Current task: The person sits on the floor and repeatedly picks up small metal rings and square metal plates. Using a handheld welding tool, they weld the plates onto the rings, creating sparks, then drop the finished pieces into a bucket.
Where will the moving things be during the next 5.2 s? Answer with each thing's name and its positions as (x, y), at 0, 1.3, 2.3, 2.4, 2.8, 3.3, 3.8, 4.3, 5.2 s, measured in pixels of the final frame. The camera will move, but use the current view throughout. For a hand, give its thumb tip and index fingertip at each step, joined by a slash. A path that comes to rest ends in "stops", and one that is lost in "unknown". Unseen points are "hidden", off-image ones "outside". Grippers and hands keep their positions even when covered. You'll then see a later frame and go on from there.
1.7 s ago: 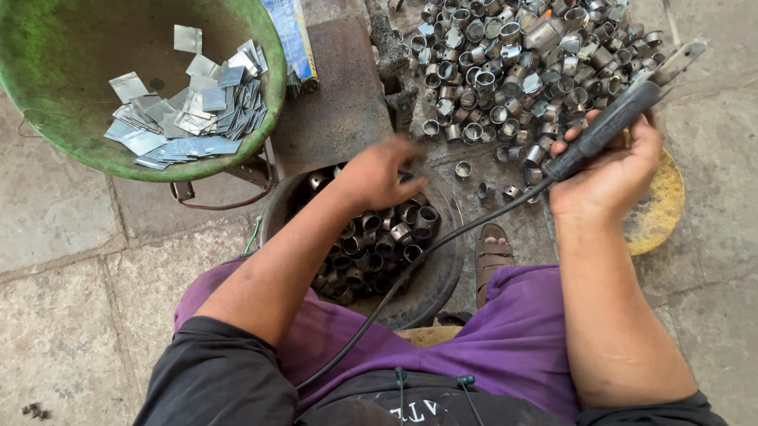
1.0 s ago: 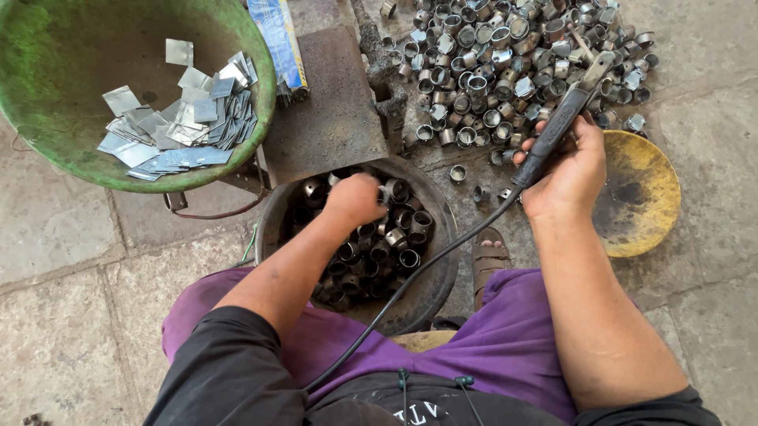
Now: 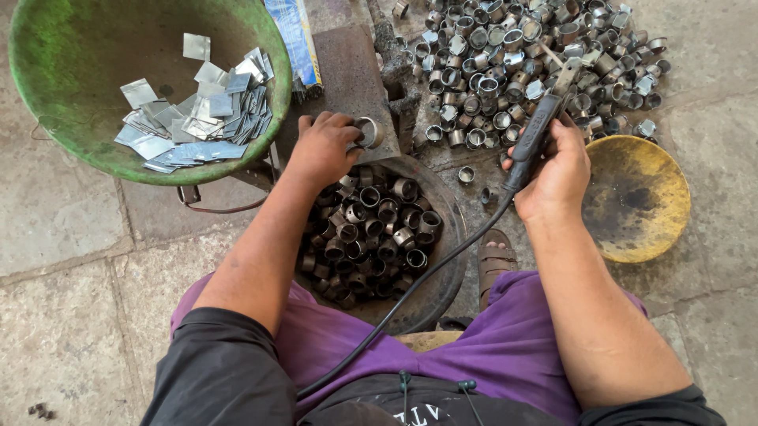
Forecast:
black welding electrode holder: (539, 128) (512, 138) (449, 147) (442, 156) (425, 167) (419, 171) (418, 172) (432, 172) (378, 186)
left hand: (360, 154)/(358, 138) (255, 94)/(241, 89) (367, 156)/(356, 123) (367, 156)/(355, 123) (367, 153)/(358, 135) (368, 158)/(360, 142) (367, 156)/(357, 142) (365, 158)/(356, 140) (321, 102)/(310, 83)
right hand: (560, 124)/(544, 109) (530, 137)/(516, 123) (431, 167)/(456, 133) (418, 181)/(450, 139) (405, 195)/(430, 150) (401, 197)/(425, 154) (400, 198)/(424, 154) (407, 188)/(430, 145) (389, 209)/(382, 179)

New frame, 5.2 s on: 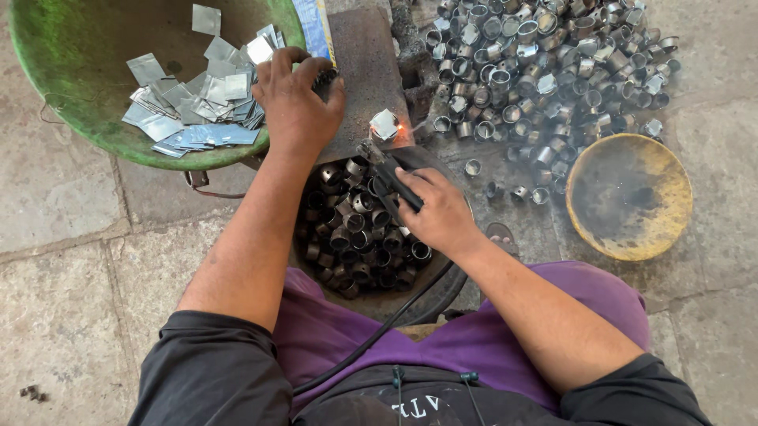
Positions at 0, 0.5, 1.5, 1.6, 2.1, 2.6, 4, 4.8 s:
black welding electrode holder: (392, 178) (391, 176) (508, 133) (510, 133) (527, 131) (623, 116) (573, 116) (564, 120)
small metal ring: (384, 129) (384, 129) (384, 129) (389, 130) (382, 106) (527, 69) hidden hidden
square metal plate: (384, 123) (384, 123) (384, 123) (390, 126) (382, 102) (529, 64) hidden hidden
left hand: (337, 87)/(327, 67) (338, 85)/(328, 66) (376, 147)/(383, 86) (386, 150)/(392, 91) (391, 123)/(370, 70) (442, 180)/(448, 133) (385, 125)/(378, 112) (267, 89)/(237, 61)
right hand: (402, 202)/(397, 171) (400, 201)/(397, 169) (507, 142)/(524, 116) (508, 145)/(527, 118) (533, 135)/(547, 108) (650, 118)/(628, 101) (596, 119)/(584, 104) (584, 123)/(575, 106)

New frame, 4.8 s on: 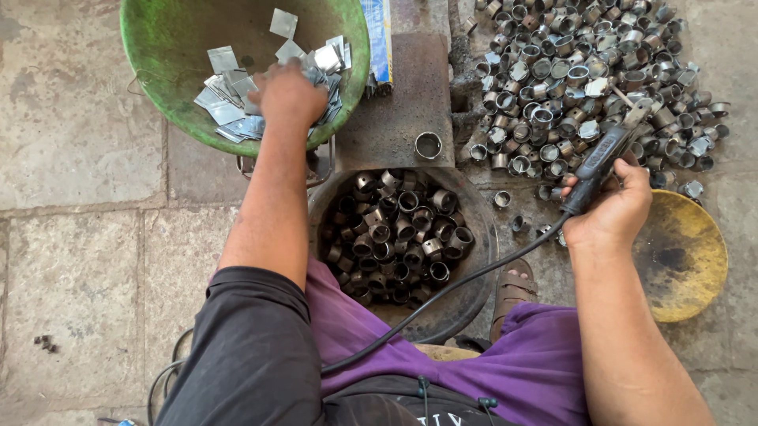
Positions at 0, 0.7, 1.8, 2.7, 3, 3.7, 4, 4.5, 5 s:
black welding electrode holder: (604, 157) (594, 155) (567, 152) (529, 164) (525, 168) (484, 178) (482, 178) (478, 180) (476, 184)
square metal plate: hidden hidden (323, 75) (439, 140) stops
left hand: (321, 93)/(297, 64) (314, 94)/(305, 81) (324, 89)/(314, 78) (428, 159)/(426, 123) (425, 158)/(422, 118) (425, 154)/(422, 143) (426, 154)/(424, 143) (427, 159)/(424, 147) (420, 162)/(417, 140)
right hand: (624, 163)/(616, 146) (614, 161)/(606, 141) (588, 157)/(581, 137) (539, 169)/(538, 152) (533, 172)/(532, 156) (483, 195)/(496, 169) (480, 197)/(493, 170) (477, 198)/(490, 171) (475, 200)/(485, 173)

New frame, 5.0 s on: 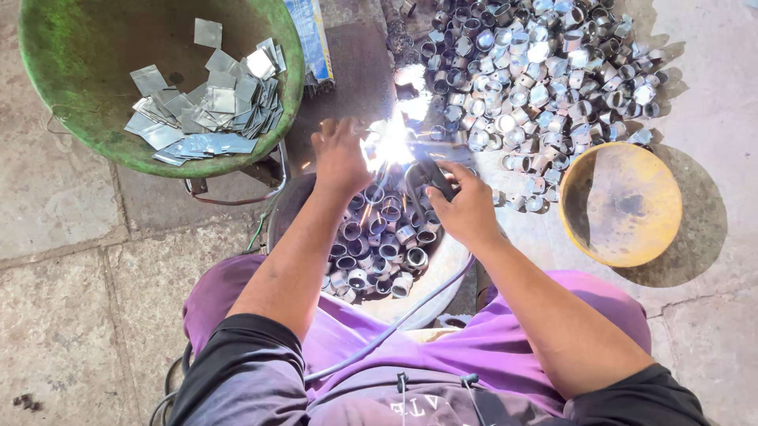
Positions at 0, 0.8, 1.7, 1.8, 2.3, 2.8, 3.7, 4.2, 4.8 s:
black welding electrode holder: (429, 175) (460, 171) (403, 191) (397, 193) (392, 187) (436, 167) (433, 170) (441, 169) (488, 149)
left hand: (373, 159)/(368, 137) (356, 119)/(345, 91) (338, 101)/(325, 72) (338, 100)/(325, 72) (332, 98)/(323, 71) (331, 98)/(320, 70) (349, 112)/(340, 83) (340, 121)/(346, 79) (379, 151)/(394, 99)
right hand: (430, 191)/(436, 164) (443, 184)/(455, 151) (406, 207)/(406, 178) (406, 207)/(406, 179) (405, 208)/(402, 177) (437, 184)/(447, 153) (417, 204)/(440, 157) (422, 192)/(450, 146) (474, 156)/(492, 133)

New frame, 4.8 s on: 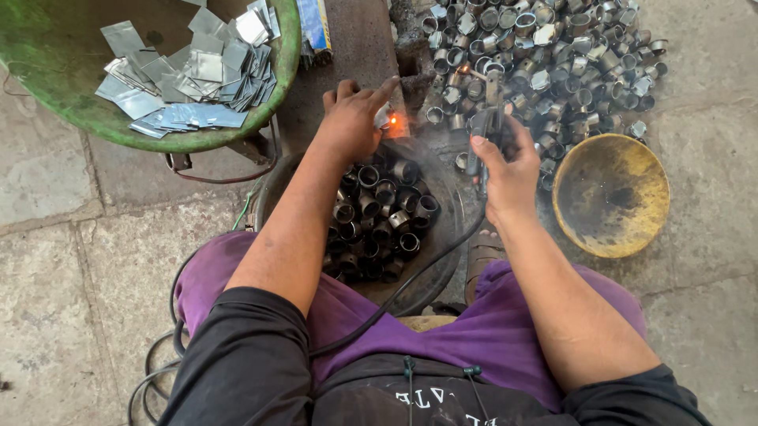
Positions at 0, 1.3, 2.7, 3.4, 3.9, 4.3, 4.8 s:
black welding electrode holder: (490, 133) (582, 114) (566, 116) (551, 115) (510, 124) (495, 128) (484, 135)
left hand: (376, 132)/(393, 76) (356, 213)/(350, 207) (257, 115)/(226, 103) (234, 122)/(213, 105) (393, 132)/(387, 92) (384, 138)/(377, 96) (384, 138)/(380, 96)
right hand: (476, 141)/(495, 116) (602, 98)/(592, 101) (577, 104)/(569, 107) (561, 105)/(556, 97) (504, 127)/(517, 104) (483, 144)/(503, 112) (458, 163)/(493, 119)

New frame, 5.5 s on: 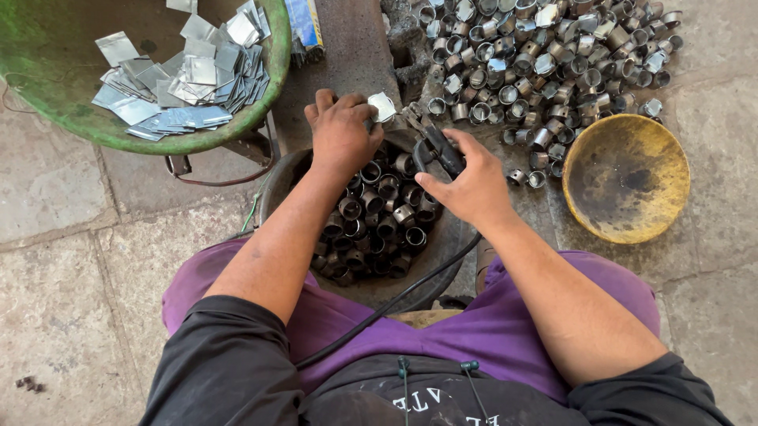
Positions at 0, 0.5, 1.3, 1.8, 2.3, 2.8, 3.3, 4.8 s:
black welding electrode holder: (437, 144) (436, 145) (468, 120) (399, 159) (394, 155) (393, 158) (423, 118) (609, 93)
left hand: (378, 128)/(373, 118) (378, 131)/(372, 117) (375, 130)/(374, 107) (314, 59)/(307, 36) (313, 57)/(310, 38) (314, 57)/(305, 35) (313, 61)/(304, 23) (451, 193)/(469, 164)
right hand: (419, 177)/(445, 133) (419, 179)/(444, 134) (453, 143)/(473, 108) (413, 187)/(408, 157) (412, 187)/(405, 154) (409, 184)/(403, 155) (436, 155)/(449, 126) (616, 108)/(642, 82)

